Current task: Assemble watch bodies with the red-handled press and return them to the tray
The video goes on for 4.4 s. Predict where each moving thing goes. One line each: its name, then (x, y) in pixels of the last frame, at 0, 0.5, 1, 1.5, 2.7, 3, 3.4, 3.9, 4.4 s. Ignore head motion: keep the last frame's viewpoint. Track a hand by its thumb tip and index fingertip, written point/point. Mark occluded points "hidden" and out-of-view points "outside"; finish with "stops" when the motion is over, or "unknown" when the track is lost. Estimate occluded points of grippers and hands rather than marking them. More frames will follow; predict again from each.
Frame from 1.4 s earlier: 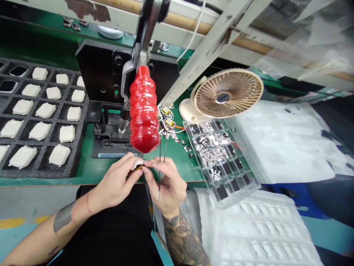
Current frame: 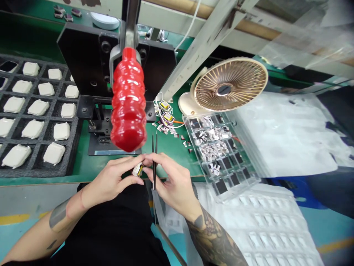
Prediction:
black tweezers: (155, 161) (157, 163) (159, 163) (158, 165) (154, 167) (151, 164) (197, 169) (165, 172) (163, 170)
white watch body: (138, 170) (139, 172) (139, 173) (138, 173) (132, 160) (131, 159) (131, 155) (133, 158) (133, 159)
left hand: (142, 181)/(150, 156) (144, 182)/(150, 157) (145, 185)/(147, 165) (144, 185)/(146, 165) (133, 159)/(139, 150) (132, 157)/(136, 151) (135, 157)/(133, 147) (137, 160)/(140, 152) (136, 161)/(140, 154)
right hand: (148, 167)/(144, 158) (149, 167)/(147, 162) (148, 169)/(149, 165) (148, 170)/(147, 167) (137, 164)/(143, 153) (134, 163)/(142, 152) (187, 164)/(185, 153) (154, 169)/(155, 165) (151, 167)/(152, 163)

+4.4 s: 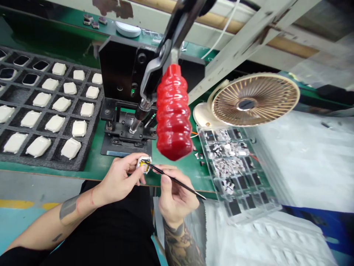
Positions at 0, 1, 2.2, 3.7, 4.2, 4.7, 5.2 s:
black tweezers: (175, 180) (270, 175) (161, 149) stops
white watch body: (144, 164) (143, 162) (144, 172) (146, 170) (149, 173) (145, 167) (141, 161)
left hand: (148, 167)/(151, 160) (147, 160)/(148, 149) (146, 177)/(148, 170) (149, 172)/(150, 174) (150, 175)/(154, 173) unknown
right hand: (163, 175)/(164, 171) (257, 166)/(244, 167) (223, 147)/(219, 148) (150, 171)/(150, 167) (159, 183)/(169, 171) outside outside

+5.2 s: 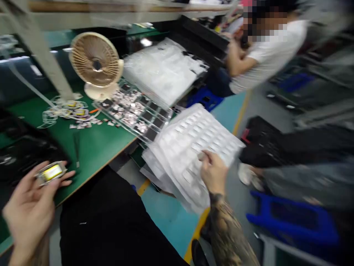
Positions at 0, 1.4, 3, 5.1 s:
white watch body: (51, 173) (58, 174) (22, 190) hidden
white watch back cover: (201, 156) (57, 171) (22, 188) hidden
left hand: (62, 174)/(49, 161) (55, 179)/(58, 170) (29, 196)/(14, 183) outside
right hand: (203, 157)/(197, 151) (62, 169)/(60, 171) outside unknown

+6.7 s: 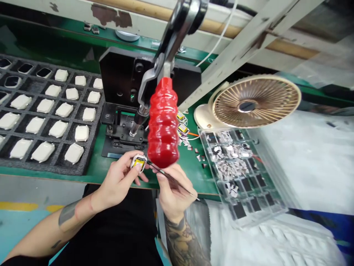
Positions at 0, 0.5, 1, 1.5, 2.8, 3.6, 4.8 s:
black tweezers: (173, 180) (169, 169) (177, 173) (221, 116) (160, 153) stops
white watch body: (139, 163) (139, 165) (136, 160) (137, 165) (144, 174) (147, 172) (142, 169)
left hand: (143, 165)/(145, 155) (143, 167)/(145, 156) (138, 161)/(141, 149) (139, 163)/(141, 154) (144, 179)/(146, 172) (145, 173)/(150, 172) (141, 173)/(139, 172)
right hand: (158, 173)/(160, 167) (157, 167)/(156, 164) (164, 170)/(164, 167) (201, 120)/(197, 122) (217, 151)/(218, 146) (185, 173)/(184, 171) (144, 192)/(152, 172)

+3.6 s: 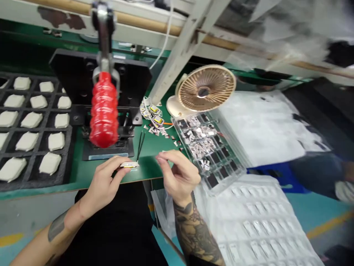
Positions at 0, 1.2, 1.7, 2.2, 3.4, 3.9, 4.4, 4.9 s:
white watch body: (129, 165) (122, 163) (123, 162) (123, 162) (128, 165) (128, 161) (122, 174) (99, 155)
white watch back cover: hidden hidden (265, 253) (270, 237) (127, 163) (128, 159) (121, 174) (98, 154)
left hand: (127, 166)/(132, 164) (123, 167)/(122, 167) unknown
right hand: (160, 157)/(158, 155) (128, 184)/(132, 163) (258, 257)/(257, 246) (276, 242)/(274, 231) (133, 160)/(131, 161) (141, 155)/(146, 117) unknown

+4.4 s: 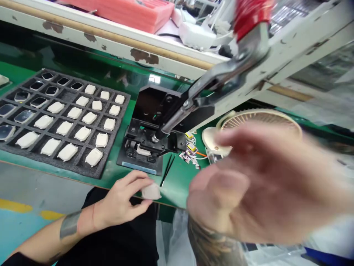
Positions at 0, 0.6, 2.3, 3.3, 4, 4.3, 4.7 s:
black tweezers: (167, 170) (167, 170) (167, 170) (174, 192) (167, 181) (175, 184) (197, 190)
white watch body: (143, 151) (146, 157) hidden (72, 97) stops
white watch body: (151, 192) (136, 165) hidden hidden hidden hidden hidden
white watch body: (76, 85) (76, 85) hidden (140, 170) (139, 171) (137, 169) (135, 166)
white watch back cover: (143, 151) (146, 156) hidden (72, 96) stops
white watch back cover: (151, 191) (136, 165) hidden hidden hidden hidden hidden
left hand: (146, 196)/(154, 183) (131, 171)/(139, 154) (87, 88)/(82, 85) (145, 173)/(147, 167) (143, 175)/(146, 165) (143, 172)/(144, 164) (138, 164)/(141, 161)

